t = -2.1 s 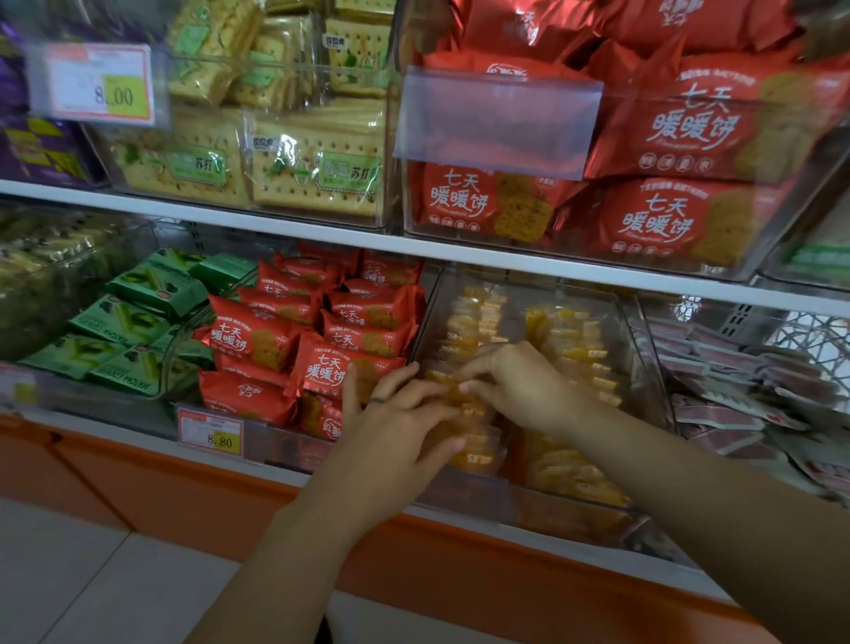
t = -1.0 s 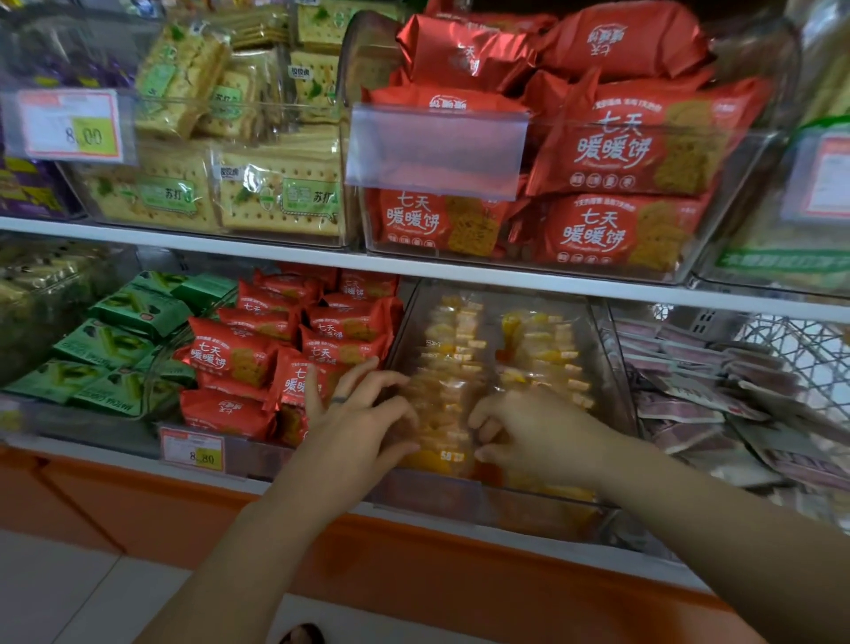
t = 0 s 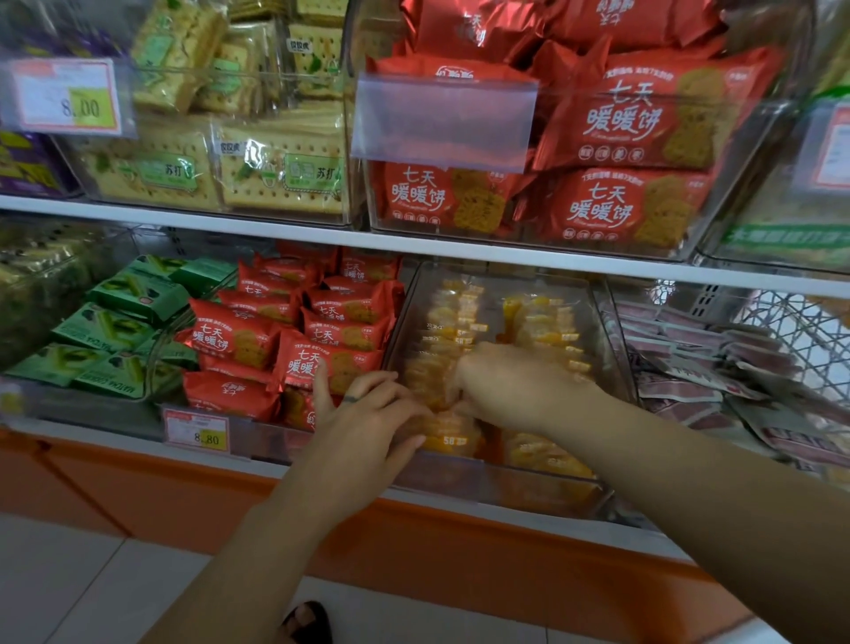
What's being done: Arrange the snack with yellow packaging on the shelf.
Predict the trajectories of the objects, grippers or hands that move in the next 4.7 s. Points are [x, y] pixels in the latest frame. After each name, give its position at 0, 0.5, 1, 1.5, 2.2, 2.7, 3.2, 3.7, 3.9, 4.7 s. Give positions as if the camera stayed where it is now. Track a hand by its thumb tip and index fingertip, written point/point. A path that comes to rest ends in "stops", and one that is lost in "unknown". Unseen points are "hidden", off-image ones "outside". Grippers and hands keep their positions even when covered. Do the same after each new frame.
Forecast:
row of yellow snack packets: [438, 377] [441, 380] [449, 375] [456, 339] [444, 373] stops
row of yellow snack packets: [552, 353] [552, 353] [552, 353] [541, 388] [555, 380] [564, 378] [560, 388] [564, 395] [573, 393] [581, 391]
left hand: [422, 434]/[429, 420] [418, 441]/[426, 416] [421, 425]/[426, 399] [502, 399]/[492, 361] [519, 356]/[513, 354] [541, 363]/[544, 366] [507, 392]/[503, 360] [528, 384]/[543, 378] [548, 390]/[555, 369] [583, 404]/[565, 355]
right hand: [449, 402]/[447, 403] [462, 389]/[459, 402] [505, 355]/[486, 357] [533, 369]/[518, 360] [590, 372]/[575, 356] [589, 354]/[575, 362] [577, 428]/[555, 393] [584, 469]/[568, 432] [585, 459]/[571, 423] [584, 455]/[616, 362]

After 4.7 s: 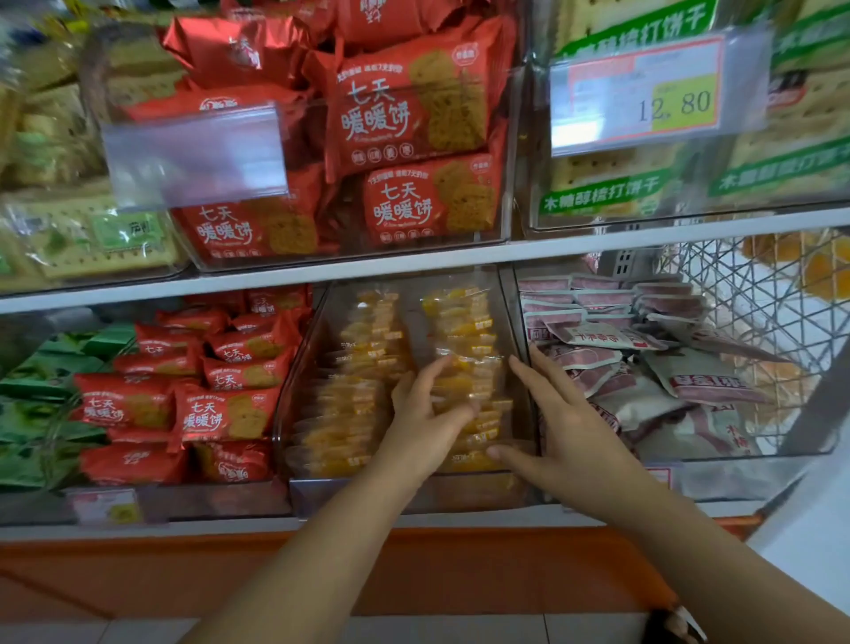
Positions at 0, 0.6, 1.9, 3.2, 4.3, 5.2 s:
left hand: [483, 395]/[463, 348] [479, 390]/[413, 349] [482, 377]/[429, 363] [484, 383]/[436, 351] [492, 376]/[412, 342] [486, 352]/[447, 327]
right hand: [484, 448]/[503, 347] [484, 448]/[503, 347] [497, 456]/[499, 441] [490, 337]/[478, 332] [496, 338]/[490, 314] [492, 336]/[478, 338]

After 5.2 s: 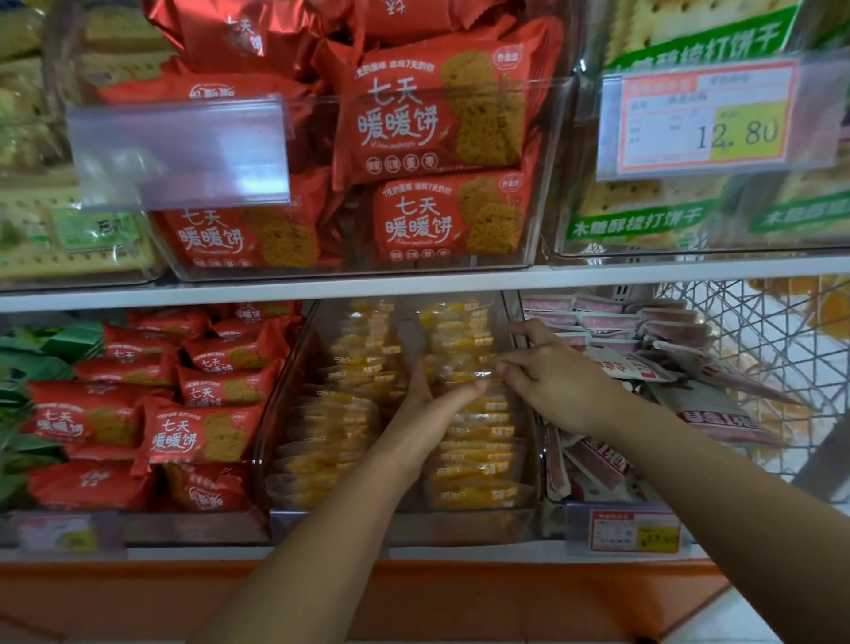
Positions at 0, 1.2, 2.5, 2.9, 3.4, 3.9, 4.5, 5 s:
row of yellow snack packets: [473, 404] [469, 404] [464, 400] [466, 398] [466, 428] stops
left hand: [490, 377]/[446, 346] [488, 368]/[475, 355] [421, 331]/[427, 307] [420, 333]/[435, 329] [339, 349]/[355, 337] [316, 397]/[342, 378] [314, 402]/[340, 381] [315, 401]/[338, 386]
right hand: [496, 359]/[480, 360] [491, 364]/[497, 384] [504, 344]/[491, 321] [507, 349]/[490, 336] [415, 364]/[401, 352] [375, 378]/[363, 385] [353, 391]/[362, 401] [361, 367]/[353, 383]

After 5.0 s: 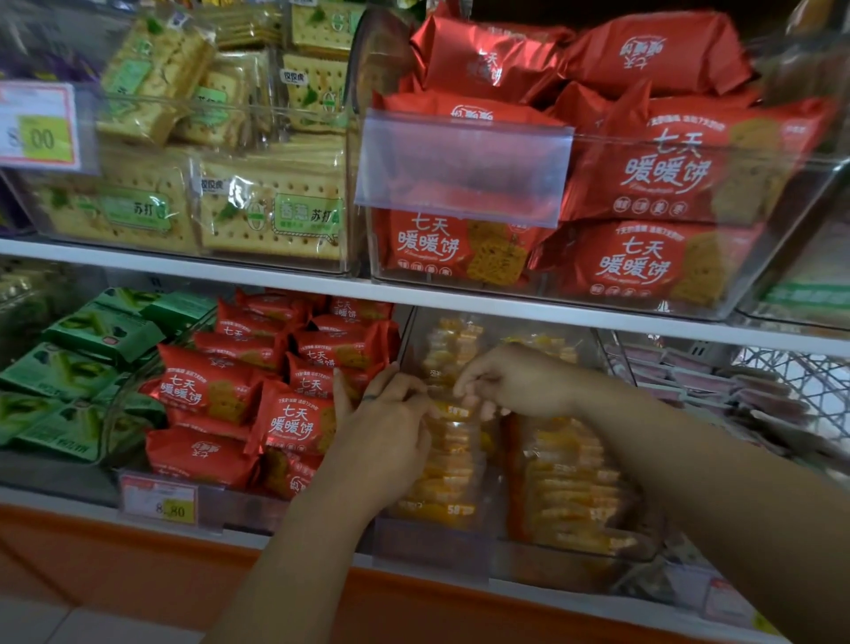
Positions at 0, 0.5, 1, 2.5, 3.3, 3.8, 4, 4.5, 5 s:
left hand: [427, 411]/[444, 400] [427, 409]/[444, 383] [429, 412]/[440, 390] [424, 409]/[443, 375] [419, 412]/[442, 376] [420, 412]/[443, 376] [421, 413]/[443, 377] [421, 413]/[443, 377] [422, 411]/[437, 370]
right hand: [470, 385]/[458, 399] [476, 407]/[467, 408] [463, 390]/[453, 402] [459, 345]/[459, 346] [458, 411]/[473, 377] [459, 417]/[471, 384] [463, 423]/[460, 383] [451, 405]/[445, 384] [423, 425]/[462, 361]

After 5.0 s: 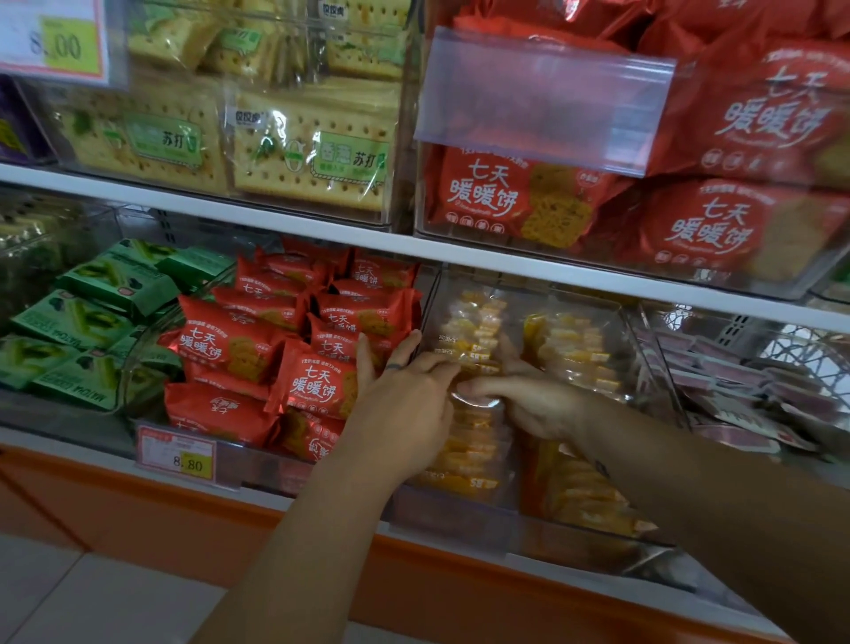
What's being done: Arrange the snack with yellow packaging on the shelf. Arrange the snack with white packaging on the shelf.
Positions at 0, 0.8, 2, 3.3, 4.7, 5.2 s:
row of yellow snack packets: [473, 404] [477, 390] [448, 386] stops
white and pink snack pouch: hidden hidden hidden [787, 446] [774, 464] [763, 448]
left hand: [447, 382]/[464, 341] [466, 384]/[490, 353] [779, 518]/[787, 480] [804, 485]/[785, 432] [762, 469]/[779, 461] [762, 481]/[757, 384]
right hand: [446, 396]/[484, 336] [538, 376]/[521, 334] outside/[817, 496] [846, 507]/[846, 430] outside outside

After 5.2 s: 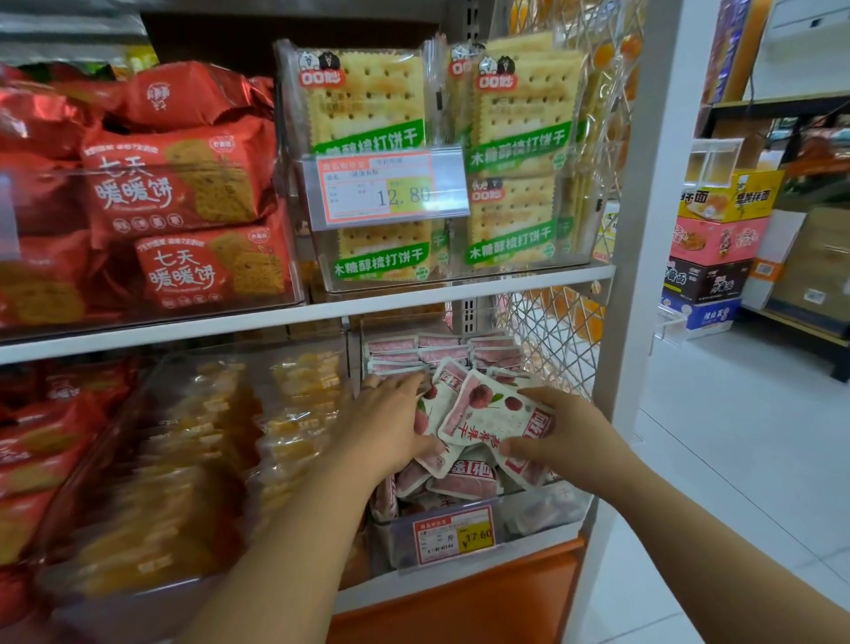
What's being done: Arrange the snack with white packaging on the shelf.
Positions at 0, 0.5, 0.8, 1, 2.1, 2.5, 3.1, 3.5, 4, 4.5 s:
white and pink snack pouch: [441, 409] [423, 366] [464, 406] [467, 407] [424, 377] hidden hidden hidden hidden hidden
white and pink snack pouch: [497, 414] [505, 429] [496, 414] [499, 415] [439, 377] [413, 401] hidden hidden hidden hidden
white and pink snack pouch: hidden hidden hidden hidden [433, 428] [434, 449] [418, 406] [418, 388] [413, 390] [419, 422]
white and pink snack pouch: hidden hidden hidden hidden [430, 448] [430, 448] [430, 448] [431, 453] [454, 355] [443, 363]
left hand: [444, 437]/[426, 360] [415, 372]/[421, 358] [491, 415]/[489, 403] [489, 455]/[487, 410] [445, 474]/[425, 416] [431, 478]/[445, 423] [406, 397]/[410, 384] [405, 374]/[408, 347] [405, 350]/[415, 317] [417, 377]/[428, 390]
right hand: [498, 444]/[512, 389] [516, 417]/[518, 382] [503, 390]/[505, 380] [498, 401]/[515, 356] [438, 382]/[431, 345] [419, 412]/[399, 376] [428, 361]/[416, 351] [454, 481]/[424, 445] [474, 328]/[477, 344] [457, 345]/[467, 364]

